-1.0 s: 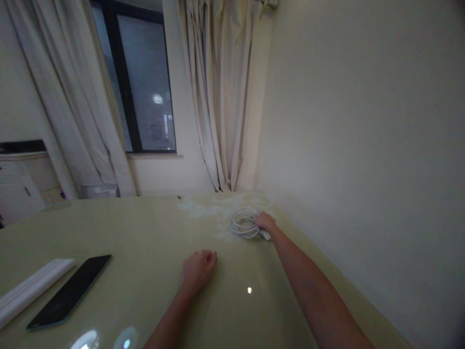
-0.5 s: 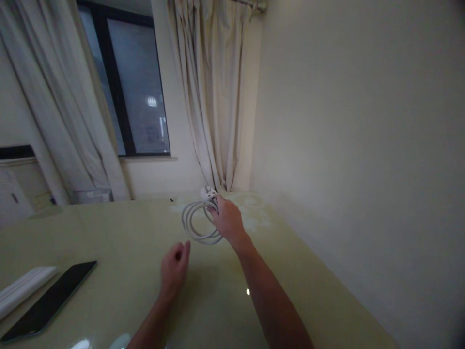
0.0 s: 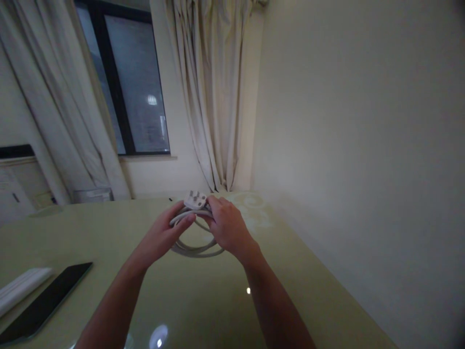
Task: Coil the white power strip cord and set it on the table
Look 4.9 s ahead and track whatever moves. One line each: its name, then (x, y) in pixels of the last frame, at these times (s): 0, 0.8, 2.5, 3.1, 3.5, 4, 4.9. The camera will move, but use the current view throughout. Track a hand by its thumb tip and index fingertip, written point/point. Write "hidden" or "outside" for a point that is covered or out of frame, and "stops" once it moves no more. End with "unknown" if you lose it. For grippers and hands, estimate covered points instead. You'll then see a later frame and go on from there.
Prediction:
white power strip with cord: (196, 221) (171, 207) (183, 209) (196, 254) (204, 240) (215, 226) (127, 211)
left hand: (195, 217)/(195, 208) (150, 196)/(153, 197) unknown
right hand: (201, 213)/(204, 209) (244, 180)/(244, 183) (217, 188)/(219, 200) (184, 210)/(189, 218) (200, 197)/(205, 204) (219, 188)/(222, 192) (301, 180)/(302, 191)

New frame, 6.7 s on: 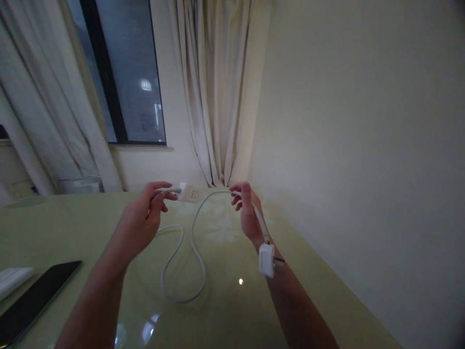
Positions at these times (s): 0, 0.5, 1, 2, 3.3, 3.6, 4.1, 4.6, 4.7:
white power strip with cord: (187, 194) (130, 163) (153, 181) (220, 185) (231, 201) (231, 198) (209, 222) (200, 272) (199, 288)
left hand: (165, 192)/(170, 186) (112, 181)/(107, 171) (141, 185)/(136, 176) (218, 211)/(225, 199) (196, 196)/(192, 195) (193, 199)/(192, 191) (195, 200)/(192, 200) (166, 183)/(196, 193) (170, 184)/(200, 192)
right hand: (246, 181)/(230, 189) (255, 177)/(246, 185) (224, 192)/(221, 201) (219, 190)/(206, 204) (196, 214)/(198, 207) (196, 220)/(203, 197) (216, 210)/(207, 201) (196, 232)/(189, 226) (194, 238)/(187, 237)

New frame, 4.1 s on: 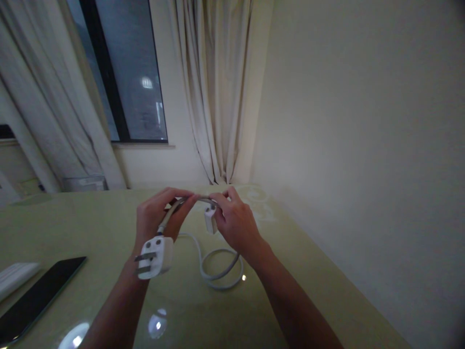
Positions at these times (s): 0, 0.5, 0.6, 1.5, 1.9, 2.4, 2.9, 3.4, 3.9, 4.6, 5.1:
white power strip with cord: (211, 220) (201, 271) (199, 287) (246, 219) (265, 203) (227, 205) (227, 233) (207, 221) (208, 221) (179, 202) (156, 195)
left hand: (196, 197)/(193, 197) (167, 180)/(197, 190) (170, 181)/(201, 189) (186, 187)/(197, 193) (163, 192)/(170, 192) (89, 208)/(79, 213) (137, 162)/(145, 165) (206, 200)/(209, 192) (211, 202)/(207, 216) (214, 204)/(210, 200) (189, 193)/(186, 194)
right hand: (218, 208)/(209, 199) (197, 229)/(190, 224) (194, 236)/(187, 235) (218, 205)/(214, 197) (236, 199)/(237, 200) (319, 178)/(323, 186) (283, 160)/(283, 166) (207, 194)/(206, 202) (212, 186)/(203, 194) (211, 189)/(212, 214) (197, 218)/(187, 207)

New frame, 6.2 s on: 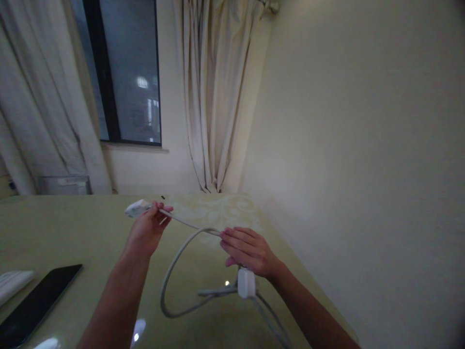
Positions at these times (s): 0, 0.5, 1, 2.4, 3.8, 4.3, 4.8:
white power strip with cord: (203, 231) (232, 232) (221, 244) (212, 223) (185, 216) (183, 216) (187, 227)
left hand: (160, 205)/(160, 208) (120, 203)/(116, 203) (165, 199)/(171, 208) (203, 226)/(199, 239) (168, 206)/(173, 215) (175, 214)/(179, 229) (173, 208)/(179, 225)
right hand: (227, 263)/(218, 252) (287, 224)/(280, 227) (252, 207)/(250, 209) (216, 199)/(207, 205) (220, 199)/(216, 201) (200, 210)/(204, 197) (198, 213)/(202, 202)

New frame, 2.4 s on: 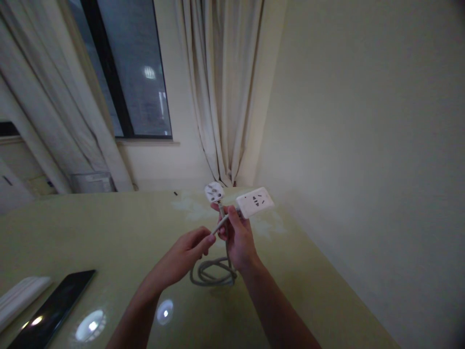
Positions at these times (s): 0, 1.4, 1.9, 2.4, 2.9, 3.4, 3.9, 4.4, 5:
white power strip with cord: (227, 233) (195, 223) (191, 225) (197, 236) (201, 240) (191, 256) (201, 271) (177, 263) (162, 256)
left hand: (216, 235)/(213, 248) (173, 213)/(180, 222) (180, 225)/(188, 239) (178, 217)/(187, 234) (188, 220)/(187, 234) (188, 214)/(185, 229) (207, 243)/(203, 257) unknown
right hand: (231, 205)/(219, 211) (235, 199)/(231, 200) (212, 216)/(216, 197) (210, 217)/(215, 203) (205, 225)/(202, 223) (204, 234)/(190, 249) (211, 219)/(207, 228) (196, 249)/(190, 239) (205, 221)/(204, 229)

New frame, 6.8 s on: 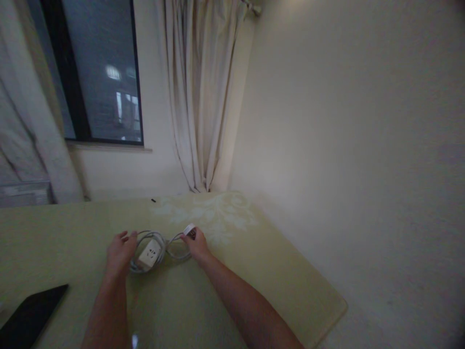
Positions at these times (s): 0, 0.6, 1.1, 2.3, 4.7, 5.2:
white power strip with cord: (153, 252) (147, 252) (142, 248) (139, 249) (200, 237) (208, 236)
left hand: (139, 231)/(135, 232) (205, 234)/(202, 236) (160, 262)/(156, 253) (181, 263)/(181, 269) (192, 225)/(190, 223) (208, 228)/(208, 220)
right hand: (181, 236)/(187, 232) (215, 263)/(213, 258) (198, 282)/(196, 274) (213, 256)/(207, 254) unknown

